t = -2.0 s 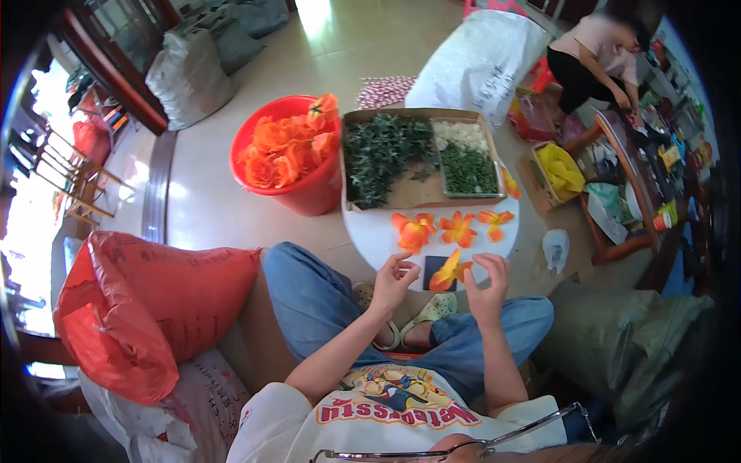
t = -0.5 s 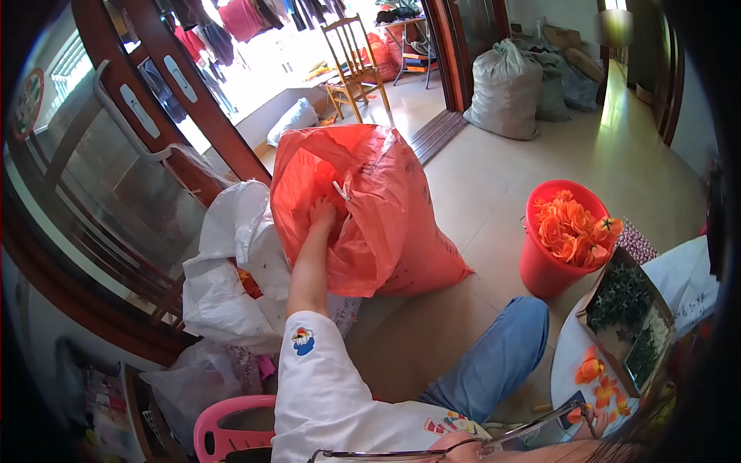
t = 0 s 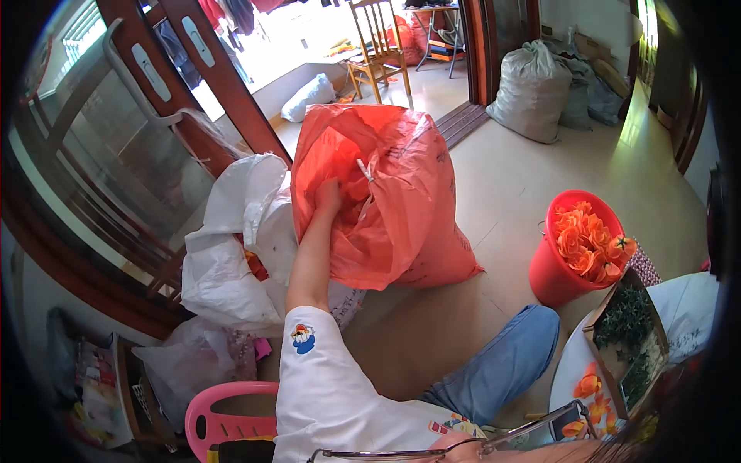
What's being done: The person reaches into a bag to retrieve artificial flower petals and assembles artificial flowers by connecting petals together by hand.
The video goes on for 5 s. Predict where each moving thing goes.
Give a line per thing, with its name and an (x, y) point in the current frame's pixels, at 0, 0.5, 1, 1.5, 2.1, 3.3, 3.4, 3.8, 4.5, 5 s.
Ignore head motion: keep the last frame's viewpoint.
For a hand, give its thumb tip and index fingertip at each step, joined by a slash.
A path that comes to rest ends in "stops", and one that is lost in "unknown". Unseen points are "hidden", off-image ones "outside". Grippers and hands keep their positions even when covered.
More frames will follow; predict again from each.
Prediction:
orange fabric petal layer: hidden hidden (349, 182) (349, 179) (542, 426) (579, 435) (583, 435) (588, 426) stops
left hand: (340, 189)/(340, 184) (357, 194)/(357, 192) (327, 177)/(330, 172) (328, 184)/(342, 171) (528, 430)/(543, 427) (577, 422)/(574, 426) (581, 420)/(579, 422) (596, 409)/(595, 409) (576, 430)/(583, 411) (591, 409)/(593, 405)
right hand: (586, 424)/(591, 423) (585, 427)/(587, 430) (585, 426)/(587, 429) (591, 422)/(597, 421) (523, 444)/(556, 429) (580, 440)/(585, 437) (586, 437)/(591, 435) (590, 431)/(592, 430) (591, 432)/(590, 437) (589, 432)/(587, 437)

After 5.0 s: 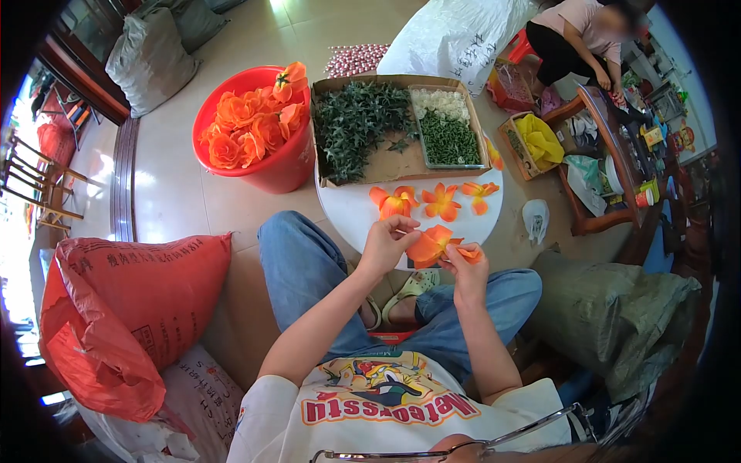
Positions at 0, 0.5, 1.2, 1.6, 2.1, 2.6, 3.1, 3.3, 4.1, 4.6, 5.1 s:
orange fabric petal layer: (438, 245) (439, 242) (433, 245) (428, 248) (432, 250) (435, 243) (438, 241) (444, 246) (442, 247) (436, 292) (432, 296)
left hand: (418, 235)/(417, 226) (419, 231)/(417, 223) (404, 244)/(401, 238) (212, 308)/(207, 307) (376, 301)/(374, 293) (429, 262)/(423, 248) (435, 258)/(431, 246) (435, 259)/(432, 247) (427, 240)/(424, 223) (416, 293)/(412, 281) (406, 291)/(413, 286)
right hand: (450, 246)/(457, 249) (447, 248)/(449, 244) (442, 252)/(447, 248) (433, 247)/(436, 244) (444, 276)/(452, 256) (450, 268)/(451, 264) (453, 257)/(457, 255) (460, 247)/(467, 244) (463, 235)/(460, 222) (455, 283)/(452, 275) (448, 293)/(443, 283)

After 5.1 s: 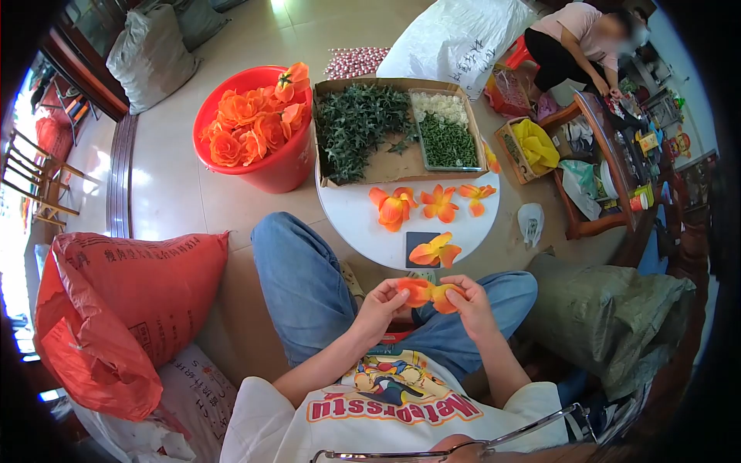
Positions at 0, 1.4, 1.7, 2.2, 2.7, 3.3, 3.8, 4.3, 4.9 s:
orange fabric petal layer: (431, 294) (429, 294) (434, 277) (445, 254) (439, 249) stops
left hand: (405, 289)/(413, 285) (417, 294)/(422, 276) (425, 269)/(427, 247) (431, 254)/(430, 236) (428, 263)/(423, 250) (427, 264)/(420, 255) (421, 265)/(419, 260) (422, 265)/(426, 262) (418, 264)/(419, 263)
right hand: (447, 292)/(442, 281) (441, 285)/(442, 267) (449, 266)/(443, 249) (450, 257)/(446, 245) (442, 245)/(443, 243) (439, 241)/(442, 241) (442, 252)/(447, 246) (442, 253)/(446, 248) (441, 268)/(454, 251)

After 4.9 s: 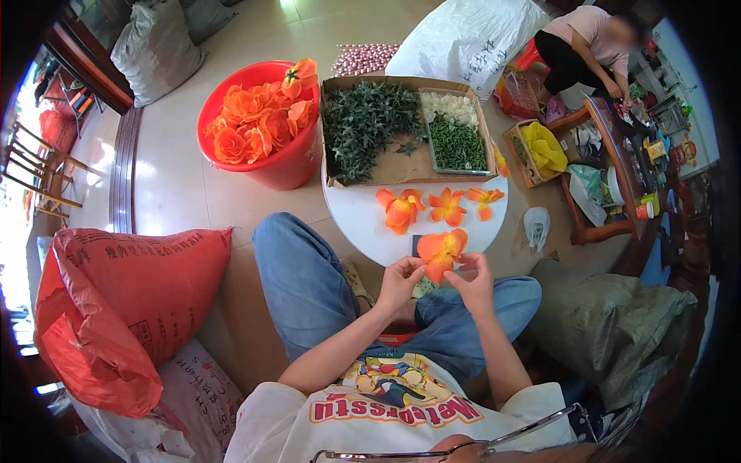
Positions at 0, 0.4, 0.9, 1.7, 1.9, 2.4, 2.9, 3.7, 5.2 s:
orange fabric petal layer: hidden hidden hidden hidden hidden hidden hidden (88, 360) (452, 254)
left hand: (424, 269)/(425, 267) (422, 264)/(423, 262) (424, 263)/(424, 262) (421, 259)/(421, 257) (422, 261)/(422, 258) (398, 275)/(397, 272) (68, 378)/(68, 377) (79, 368)/(80, 362) (441, 253)/(438, 246)
right hand: (447, 273)/(461, 257) (454, 273)/(459, 260) (449, 267)/(469, 251) (460, 266)/(477, 248) (456, 263)/(469, 251) (450, 257)/(454, 256) (447, 272)/(452, 262) (443, 256)/(450, 254) (456, 262)/(457, 254)

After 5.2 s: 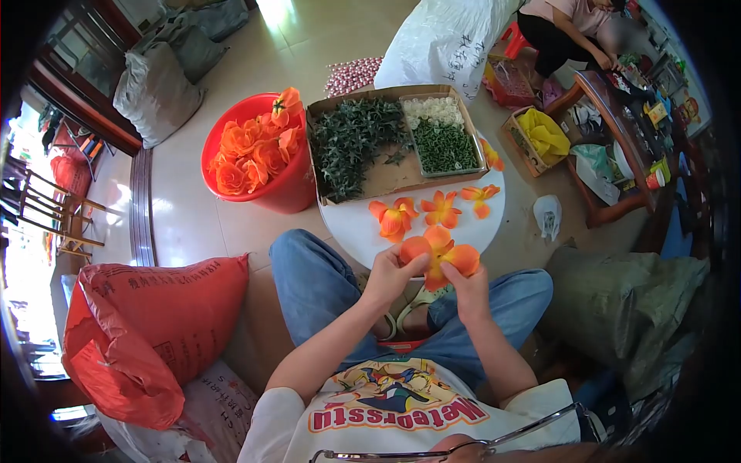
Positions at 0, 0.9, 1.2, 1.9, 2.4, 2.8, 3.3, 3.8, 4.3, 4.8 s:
left hand: (427, 256)/(425, 250) (419, 245)/(413, 242) (421, 250)/(415, 249) (433, 259)/(427, 240) (414, 247)/(410, 238) (413, 251)/(410, 247) (422, 273)/(428, 269) (407, 270)/(407, 261) (439, 265)/(436, 253) (436, 259)/(434, 253)
right hand: (443, 264)/(445, 256) (443, 253)/(447, 244) (442, 253)/(445, 244) (452, 249)/(449, 245) (446, 249)/(451, 239) (444, 259)/(450, 249) (438, 258)/(441, 255) (438, 259)/(442, 254) (445, 263)/(445, 255) (422, 187)/(423, 183)

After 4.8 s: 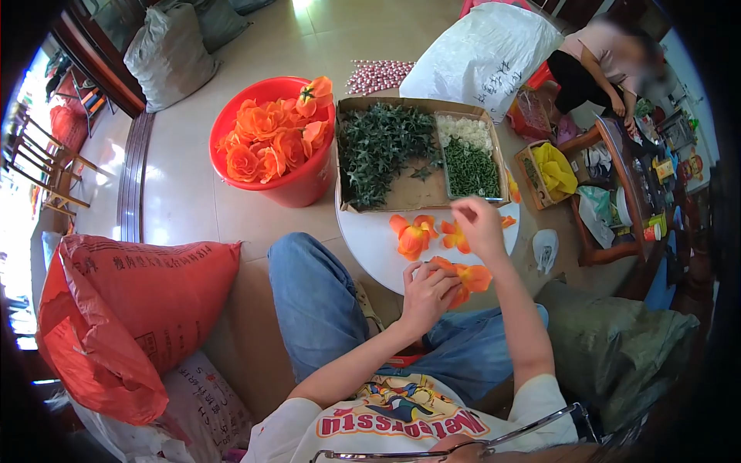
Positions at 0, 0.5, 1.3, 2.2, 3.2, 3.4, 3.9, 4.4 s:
orange and yellow artificial flower head: (461, 279) (457, 277) (463, 282) (447, 285) (473, 289) (493, 297) (473, 325) (468, 339)
small green plastic stem piece: hidden hidden (467, 294) (453, 283) hidden hidden (482, 318) hidden
left hand: (457, 287)/(457, 281) (454, 287)/(454, 281) (452, 290)/(451, 282) (432, 301)/(425, 284) (425, 311)/(420, 295) (445, 315)/(445, 302) (466, 349)/(474, 336) (457, 338)/(450, 327)
right hand: (456, 212)/(457, 209) (439, 160)/(444, 158) (467, 292)/(466, 285) (462, 286)/(465, 283) (493, 283)/(491, 280) (506, 289)/(494, 284) (490, 314)/(485, 315) (477, 316)/(472, 322)

